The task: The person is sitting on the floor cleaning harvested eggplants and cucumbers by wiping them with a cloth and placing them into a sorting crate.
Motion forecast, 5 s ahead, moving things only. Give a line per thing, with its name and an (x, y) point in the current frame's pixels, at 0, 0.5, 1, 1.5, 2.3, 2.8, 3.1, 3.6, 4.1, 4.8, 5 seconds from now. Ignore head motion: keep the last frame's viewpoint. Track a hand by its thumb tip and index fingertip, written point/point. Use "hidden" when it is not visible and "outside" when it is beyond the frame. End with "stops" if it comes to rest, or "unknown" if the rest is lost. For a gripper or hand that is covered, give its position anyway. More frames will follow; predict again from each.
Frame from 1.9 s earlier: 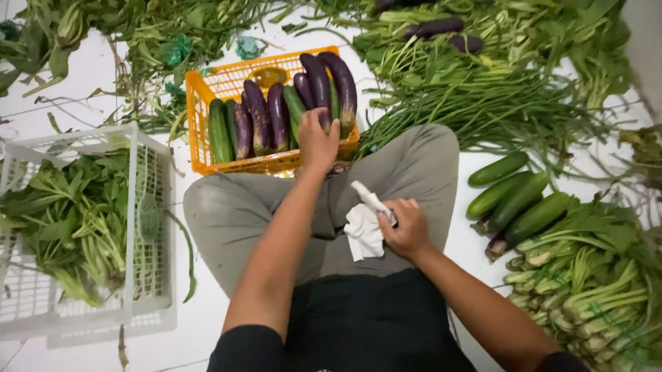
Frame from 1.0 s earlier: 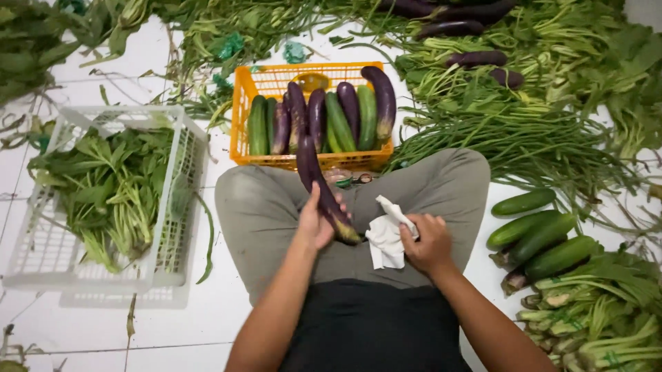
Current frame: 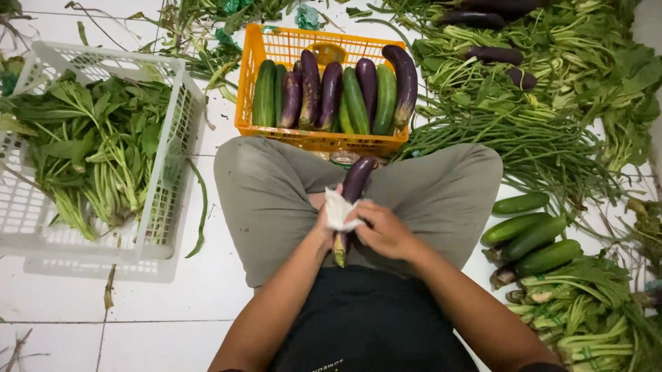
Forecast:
long purple eggplant: (348, 205) (351, 202) (350, 202) (358, 215) (347, 206) (372, 217) (348, 210) (351, 206) (342, 217) (352, 206) (344, 208)
white wiping cloth: (340, 212) (402, 173) (352, 220) (421, 160) (362, 209) (418, 174) (353, 210) (423, 175) (362, 196) (424, 144) (361, 171)
left hand: (336, 187)/(349, 198) (352, 177)/(362, 195) (344, 174)/(360, 194) (363, 189)/(368, 201) (356, 175)/(360, 185) (382, 191)/(387, 203) (346, 174)/(366, 186) (350, 176)/(355, 185) (343, 178)/(348, 183) (352, 177)/(371, 179) (340, 174)/(351, 184)
right hand: (359, 229)/(347, 227) (407, 168)/(418, 162) (347, 229)/(356, 237) (415, 148)/(451, 149) (354, 231)/(363, 216) (415, 179)/(419, 168) (362, 229)/(350, 210) (457, 169)/(441, 156) (362, 230)/(361, 198) (423, 150)/(422, 144) (359, 193)/(359, 177)

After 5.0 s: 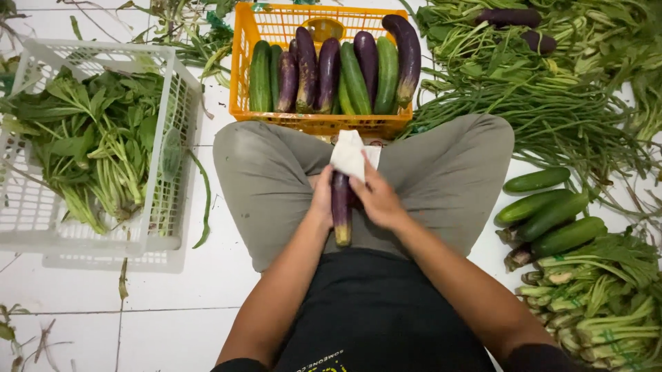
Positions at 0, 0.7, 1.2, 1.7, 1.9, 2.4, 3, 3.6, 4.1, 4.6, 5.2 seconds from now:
long purple eggplant: (340, 194) (344, 190) (342, 181) (344, 184) (346, 193) (337, 180) (335, 184) (341, 184) (374, 172) (564, 167) (546, 188)
white wiping cloth: (352, 155) (428, 137) (345, 206) (431, 143) (377, 140) (390, 206) (337, 188) (385, 207) stops
left hand: (334, 160)/(347, 170) (339, 155)/(362, 164) (333, 160)/(360, 165) (338, 158)/(359, 163) (339, 162)/(357, 167) (324, 153)/(351, 159) (327, 156)/(347, 162) (323, 154)/(351, 165) (339, 167)/(369, 165) (343, 163)/(356, 161) (343, 166)/(351, 163)
right hand: (351, 177)/(353, 162) (444, 143)/(436, 138) (359, 232)/(346, 223) (449, 145)/(443, 137) (366, 166)/(385, 152) (400, 195)/(399, 216) (345, 225)/(336, 216) (399, 193)/(410, 160) (367, 175)/(366, 164) (572, 148)/(543, 154) (533, 174)/(577, 177)

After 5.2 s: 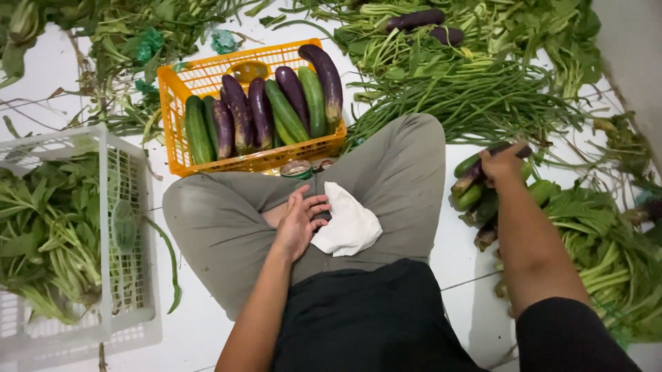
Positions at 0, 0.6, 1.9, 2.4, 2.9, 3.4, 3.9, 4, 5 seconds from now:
white wiping cloth: (346, 223) (346, 224) (355, 179) (351, 178) (343, 187) (345, 183) (293, 198) (297, 221) (305, 205)
green cucumber: (286, 112) (286, 112) (284, 101) (268, 161) (305, 205) (308, 208) (304, 215) (303, 208) (306, 218)
left hand: (296, 193)/(305, 186) (341, 230)/(337, 214) (303, 121)/(283, 121) (259, 156)/(280, 150) (295, 193)/(318, 196) (303, 198)/(312, 200) stops
right hand: (481, 152)/(520, 145) (480, 131)/(498, 124) (349, 195)/(362, 176) (348, 191)/(360, 169) (347, 184)/(357, 179) (354, 176)/(361, 166) (311, 232)/(305, 216) (312, 227)/(303, 223) (318, 214)/(306, 201)

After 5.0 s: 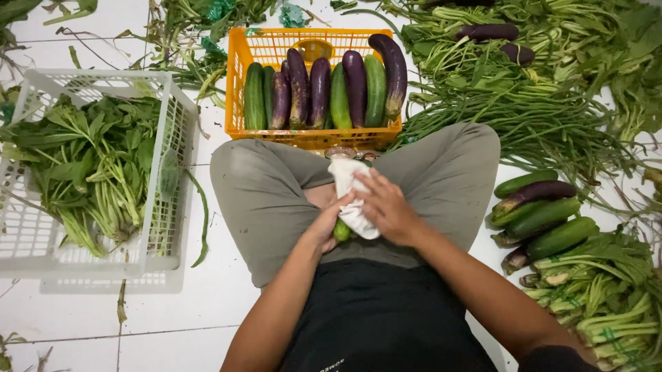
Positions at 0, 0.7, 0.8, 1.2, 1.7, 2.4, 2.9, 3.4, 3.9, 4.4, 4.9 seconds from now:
white wiping cloth: (353, 194) (357, 193) (364, 181) (362, 206) (370, 224) (387, 225) (363, 210) (374, 222) (409, 166) (375, 185) (372, 182)
green cucumber: (344, 209) (350, 213) (356, 209) (359, 218) (366, 225) (373, 215) (370, 211) (368, 207) (387, 203) (376, 209) (366, 216)
left hand: (351, 191)/(351, 188) (319, 181)/(358, 183) (323, 182)/(369, 194) (326, 189)/(367, 194) (326, 186)/(375, 195) (358, 200)/(356, 180) (355, 194)/(354, 186) (343, 185)/(344, 176) (370, 219)/(373, 203) (368, 219)/(374, 195) (334, 185)/(351, 181)
right hand: (362, 206)/(351, 192) (362, 211)/(358, 200) (370, 193)/(369, 182) (363, 235)/(350, 217) (376, 236)/(382, 210) (389, 238)/(388, 220) (360, 215)/(362, 208) (385, 245)/(386, 221) (429, 154)/(414, 179) (365, 197)/(375, 181) (362, 185)/(365, 177)

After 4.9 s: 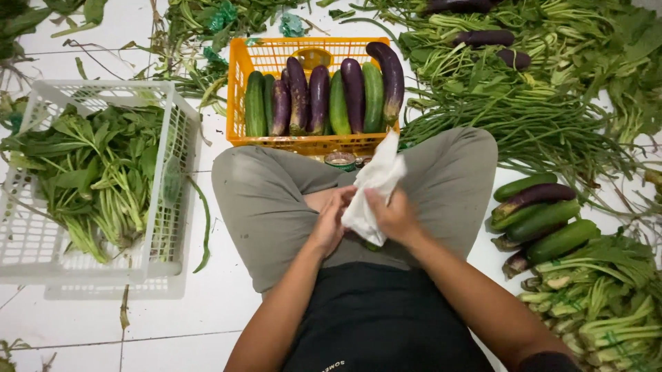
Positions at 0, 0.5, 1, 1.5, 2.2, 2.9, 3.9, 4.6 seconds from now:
white wiping cloth: (374, 189) (353, 215) (396, 197) (381, 171) (354, 207) (393, 200) (367, 195) (370, 195)
green cucumber: (369, 222) (351, 209) (367, 197) (375, 202) (346, 203) (362, 206) hidden (346, 196)
left hand: (338, 192)/(355, 188) (310, 188)/(339, 189) (334, 190)/(340, 189) (370, 224)/(365, 203) (332, 187)/(342, 180) (348, 192)/(354, 190) (357, 210)/(361, 196) (302, 180)/(333, 182)
right hand: (365, 192)/(368, 184) (353, 232)/(359, 211) (394, 186)/(400, 194) (377, 156)/(385, 168) (360, 203)/(365, 225) (417, 185)/(407, 206) (363, 212)/(371, 200) (378, 204)/(379, 190)

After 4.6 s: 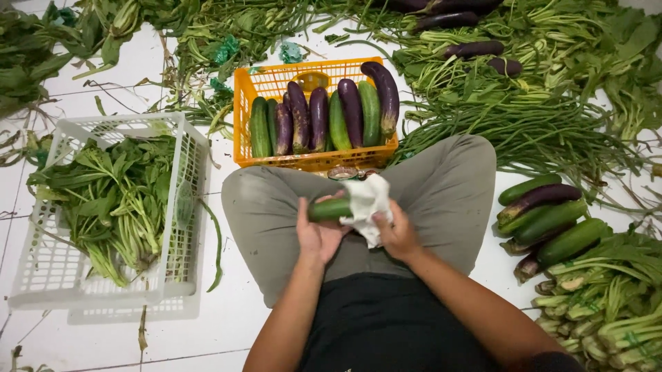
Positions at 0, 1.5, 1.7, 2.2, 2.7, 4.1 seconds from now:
white wiping cloth: (367, 206) (352, 221) (358, 221) (355, 227) (369, 236) (350, 240)
green cucumber: (343, 209) (348, 217) (353, 219) (347, 215) (351, 221) hidden
left hand: (299, 196)/(329, 195) (332, 205)/(347, 200) (335, 214)/(345, 205) (319, 207)/(344, 199) (341, 210)/(357, 209) (339, 210)/(346, 198)
right hand: (375, 214)/(376, 200) (352, 241)/(359, 225) (355, 238)/(361, 225) (365, 246)/(364, 223) (376, 253)/(374, 232) (342, 248)/(336, 232)

